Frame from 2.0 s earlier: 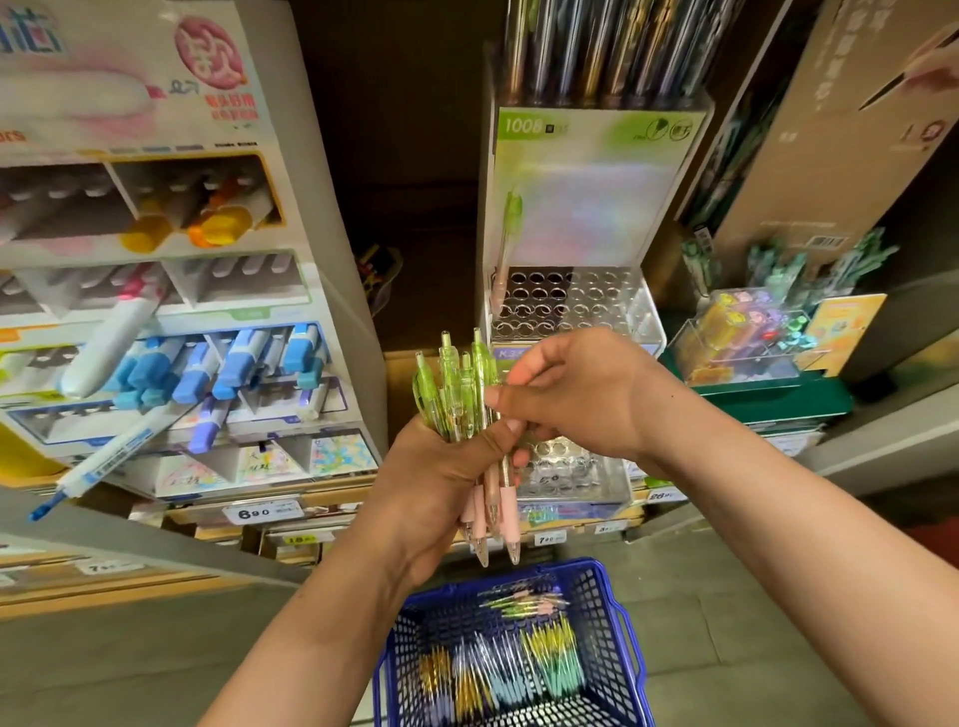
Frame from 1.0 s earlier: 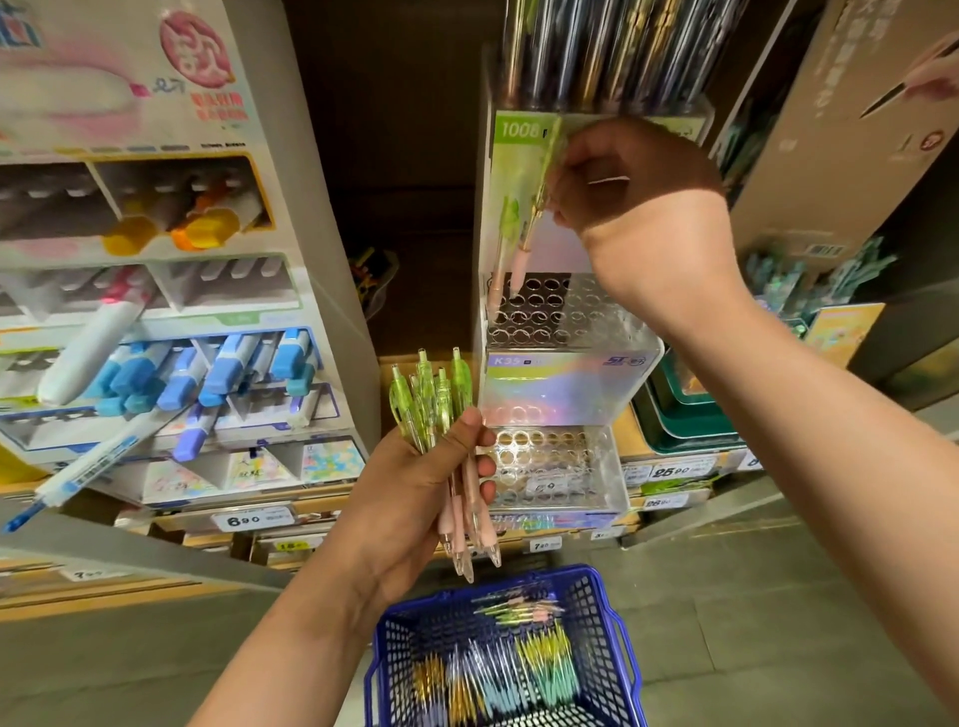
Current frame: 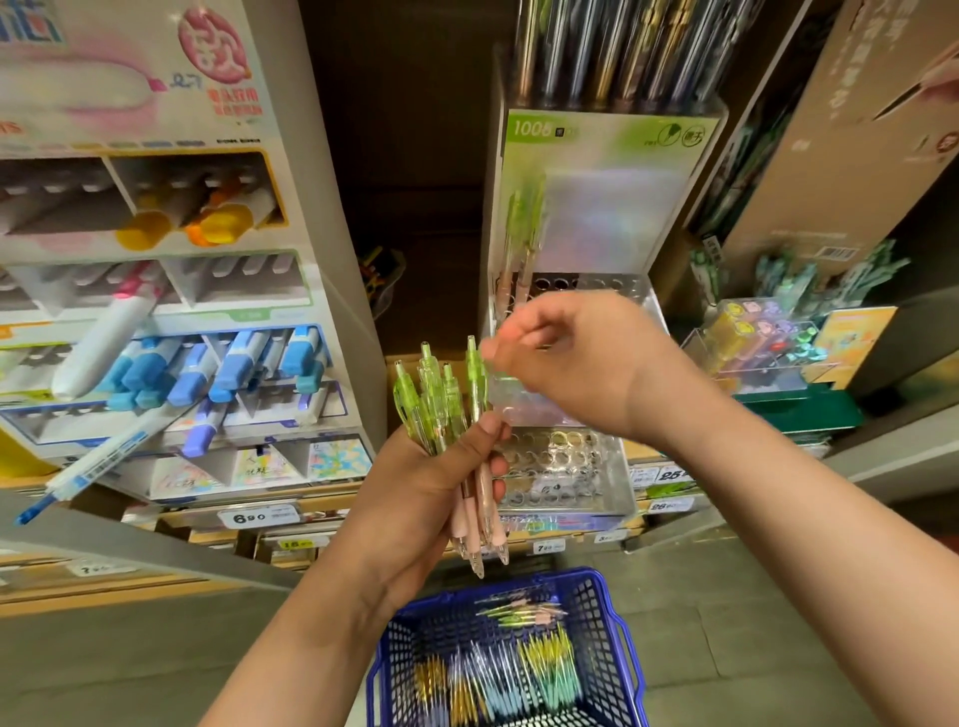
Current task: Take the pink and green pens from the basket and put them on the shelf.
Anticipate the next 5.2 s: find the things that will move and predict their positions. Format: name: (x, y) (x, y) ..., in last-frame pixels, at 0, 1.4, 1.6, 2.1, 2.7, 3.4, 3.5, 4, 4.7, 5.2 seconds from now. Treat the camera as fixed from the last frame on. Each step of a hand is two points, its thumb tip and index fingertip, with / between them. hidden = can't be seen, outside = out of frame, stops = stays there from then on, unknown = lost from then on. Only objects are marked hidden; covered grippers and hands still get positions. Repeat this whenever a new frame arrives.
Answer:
bunch of pink and green pens: (457, 456) (455, 462) (460, 464) (473, 472) (472, 451) (470, 467) (470, 466) (466, 461) (485, 460) (485, 466)
pink and green pen: (484, 447) (510, 270) stops
pink and green pen: hidden hidden hidden (494, 478) (551, 279) (569, 216) (558, 224) (530, 261) (533, 268) (533, 268)
pink and green pen: hidden hidden hidden hidden hidden hidden hidden (493, 462) (531, 431) (600, 190)
left hand: (500, 423)/(512, 433) (496, 417)/(505, 413) (504, 425)/(506, 413) (521, 445)/(529, 437) (518, 416)/(515, 399) (512, 435)/(510, 414) (512, 435)/(510, 413) (498, 429)/(506, 405) (527, 420)/(549, 418) (526, 417)/(530, 420)
right hand: (486, 344)/(504, 358) (522, 255)/(520, 256) (520, 276)/(534, 287) (464, 402)/(474, 406) (603, 221)/(586, 231) (610, 172)/(602, 154) (597, 178)/(589, 164) (544, 247)/(544, 231) (536, 352)/(526, 355) (646, 151)/(622, 147)

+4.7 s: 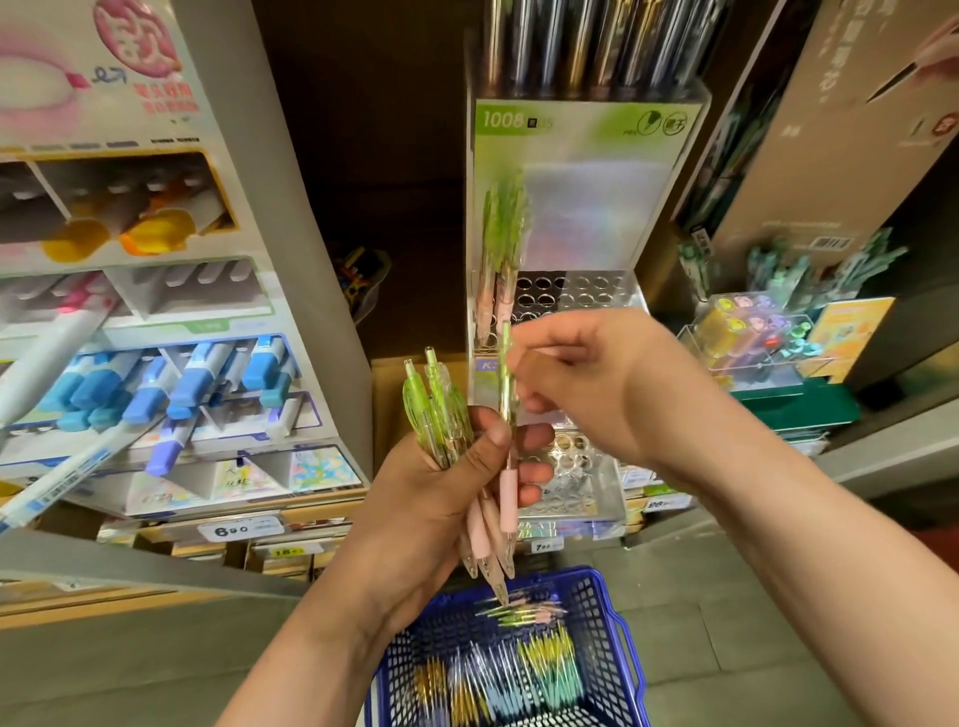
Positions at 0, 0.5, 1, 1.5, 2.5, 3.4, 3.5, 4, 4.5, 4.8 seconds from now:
bunch of pink and green pens: (462, 472) (462, 479) (462, 481) (474, 477) (483, 474) (479, 480) (478, 483) (489, 489) (499, 457) (506, 452)
pink and green pen: (508, 442) (575, 184) (528, 251) (530, 252) (530, 252) (530, 252) (530, 252) hidden hidden hidden
pink and green pen: hidden hidden hidden (486, 464) (550, 250) (555, 241) (555, 241) hidden hidden hidden
pink and green pen: hidden hidden hidden hidden (502, 465) (525, 359) (547, 304) (543, 249) (534, 265) (534, 265)
pink and green pen: hidden hidden hidden hidden hidden (497, 494) (495, 497) (504, 506) (521, 461) (528, 447)
pink and green pen: hidden hidden hidden hidden hidden (464, 466) (462, 468) (480, 474) (487, 447) (496, 443)
left hand: (505, 430)/(530, 425) (504, 426)/(509, 429) (503, 434)/(514, 428) (535, 445)/(532, 467) (510, 428)/(532, 413) (501, 410)/(555, 419) (491, 409)/(540, 417) (506, 431)/(520, 399) (527, 406)/(534, 392) (549, 429)/(553, 393)
right hand: (514, 357)/(503, 361) (624, 141)/(598, 138) (547, 226)/(553, 206) (457, 405)/(487, 408) (563, 229)/(567, 218) (539, 318)/(535, 322) (585, 248)/(578, 243) (558, 218)/(559, 210) (518, 298)/(565, 335) (503, 364)/(561, 385)

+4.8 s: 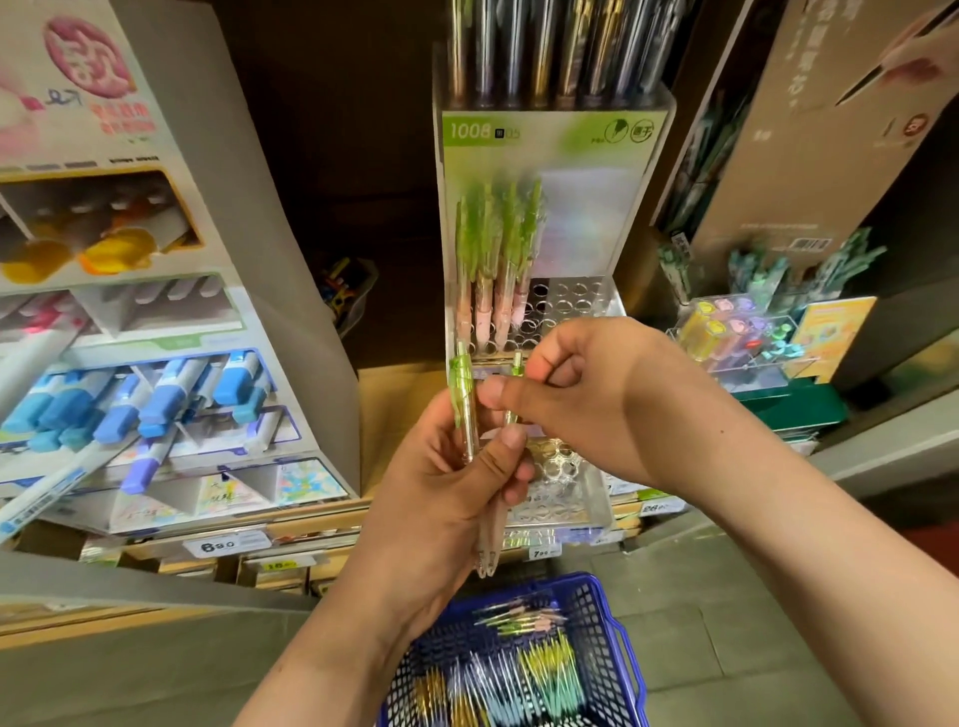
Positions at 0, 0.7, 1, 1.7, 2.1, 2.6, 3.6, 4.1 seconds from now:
pink and green pen: (502, 457) (528, 370) (566, 214) (526, 284) (525, 284) (525, 284) hidden hidden
pink and green pen: (472, 453) (457, 446) (471, 470) (497, 452) (497, 427) (506, 229) (460, 293) (468, 291)
left hand: (525, 438)/(529, 401) (501, 416)/(509, 416) (499, 414)/(519, 431) (492, 426)/(538, 417) (491, 407)/(515, 412) (469, 427)/(486, 412) (471, 441)/(484, 430) (496, 412)/(518, 409)
right hand: (477, 373)/(537, 393) (552, 298)/(549, 305) (602, 178)/(591, 165) (544, 254)/(535, 248) (502, 343)/(525, 353) (542, 199)/(532, 179) (467, 277)/(471, 276) (508, 288)/(508, 297)

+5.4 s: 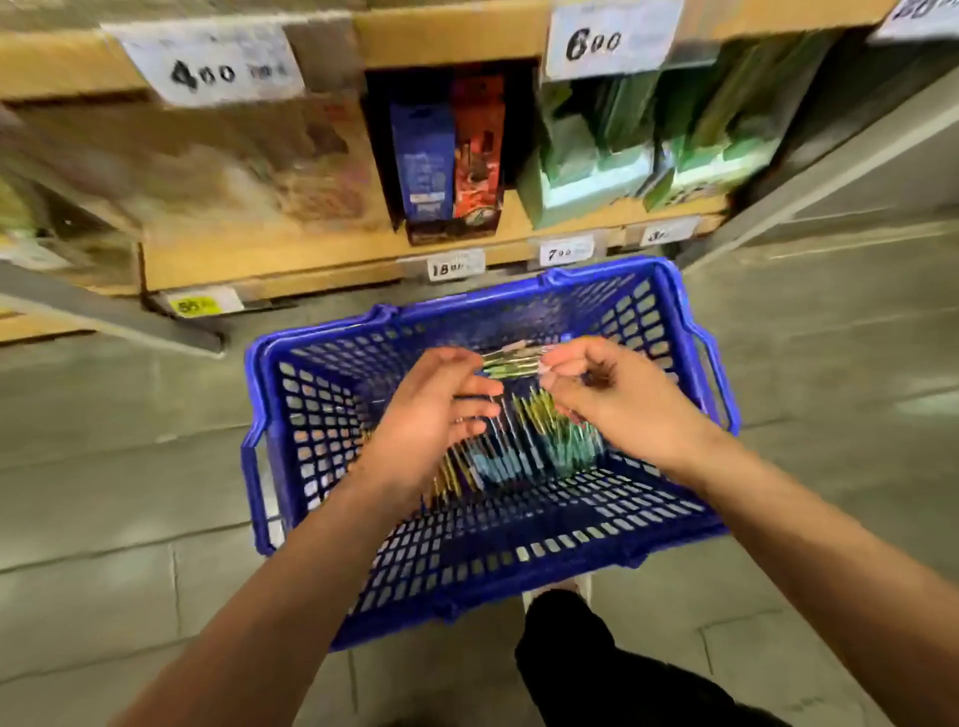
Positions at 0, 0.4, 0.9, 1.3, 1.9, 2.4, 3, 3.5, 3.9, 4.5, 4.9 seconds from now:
bunch of pink and green pens: (518, 361) (518, 361) (518, 361) (518, 361) (518, 361) (518, 361) (452, 385) (396, 405) (394, 408) (400, 408) (390, 413)
left hand: (467, 357)/(478, 363) (463, 380)/(468, 386) (438, 407)/(448, 412) (437, 404)/(443, 407) (409, 395)/(423, 399) (413, 402)/(421, 404) (429, 389)/(449, 397) (412, 399)/(417, 409) (408, 399)/(421, 404) (408, 397)/(421, 394) (394, 398)/(405, 397)
right hand: (541, 381)/(540, 367) (546, 382)/(542, 364) (531, 360)/(530, 349) (558, 353)/(536, 337) (445, 423)/(448, 417) (533, 368)/(506, 348) (412, 380)/(411, 376) (530, 382)/(515, 373) (542, 384)/(520, 374) (407, 420)/(412, 423) (516, 373)/(517, 361)

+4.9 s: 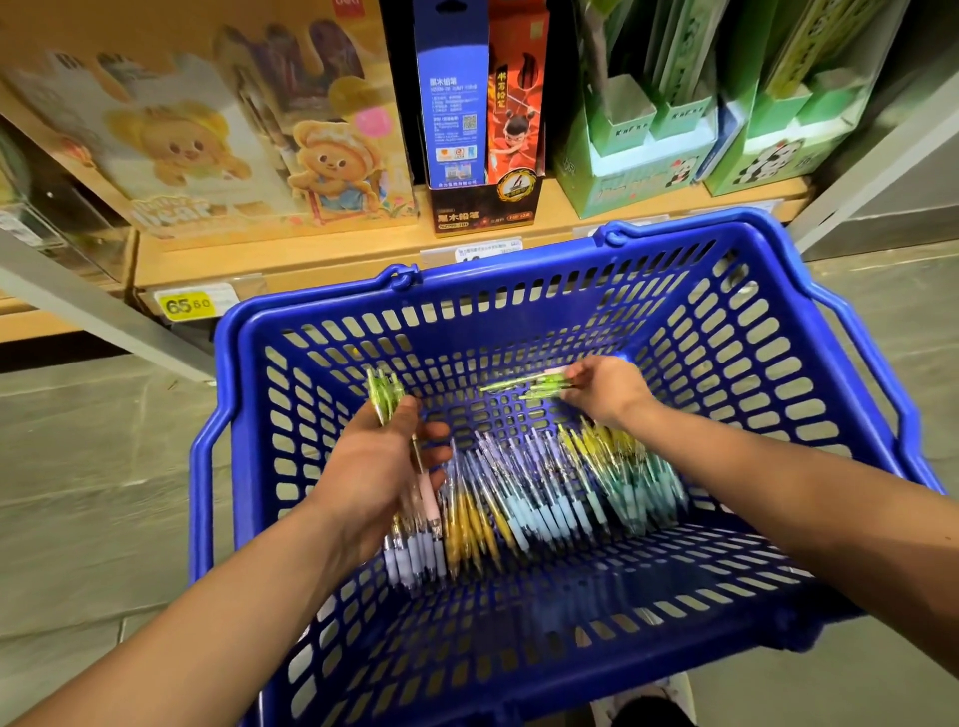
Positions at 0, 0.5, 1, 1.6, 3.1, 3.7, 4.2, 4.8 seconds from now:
bunch of pink and green pens: (408, 450) (405, 447) (411, 446) (428, 461) (408, 460) (402, 457) (394, 456) (404, 458)
left hand: (410, 398)/(424, 401) (410, 395)/(424, 397) (410, 394)/(421, 403) (447, 431)/(440, 421) (412, 408)/(408, 412) (437, 409)/(425, 418) (414, 388)/(415, 409) (419, 399)/(419, 413)
right hand: (564, 393)/(564, 381) (552, 391)/(549, 391) (412, 436)/(413, 423) (616, 391)/(585, 363) (473, 438)/(466, 434) (574, 394)/(563, 392) (416, 446)/(414, 435) (547, 392)/(525, 368)

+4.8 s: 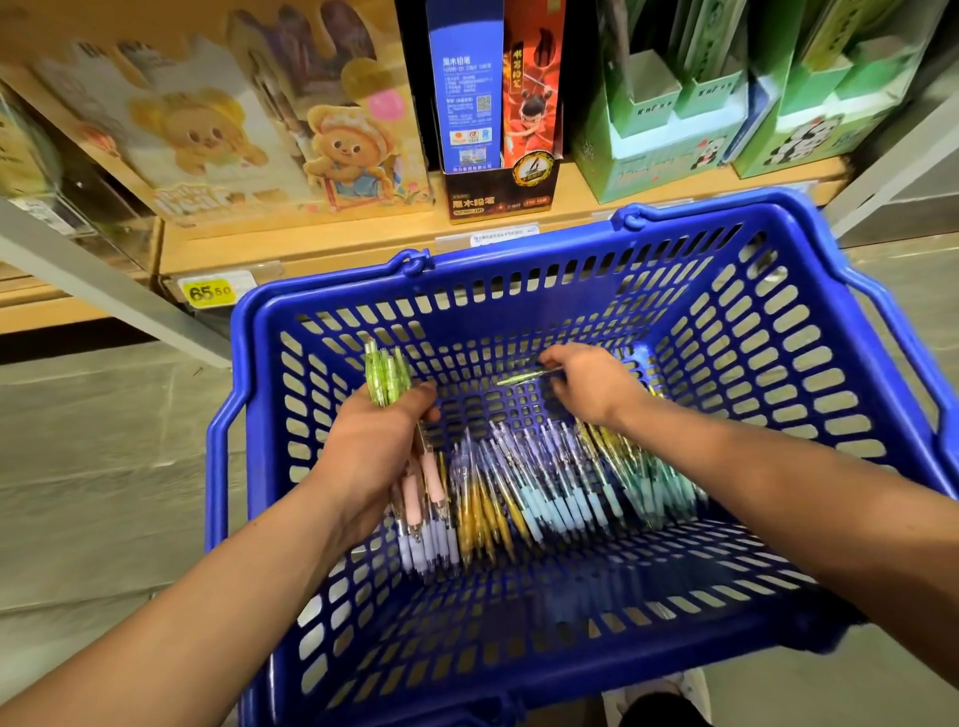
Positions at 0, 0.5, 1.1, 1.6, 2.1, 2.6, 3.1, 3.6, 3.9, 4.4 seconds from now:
bunch of pink and green pens: (406, 441) (410, 435) (450, 446) hidden hidden hidden hidden hidden hidden hidden
pink and green pen: (539, 373) (536, 389) (486, 412) hidden hidden hidden hidden hidden hidden hidden
left hand: (431, 387)/(431, 401) (441, 382)/(432, 391) (482, 388)/(494, 406) unknown
right hand: (563, 382)/(541, 358) (564, 389)/(535, 376) (476, 405)/(459, 388) (559, 194)/(476, 296) unknown

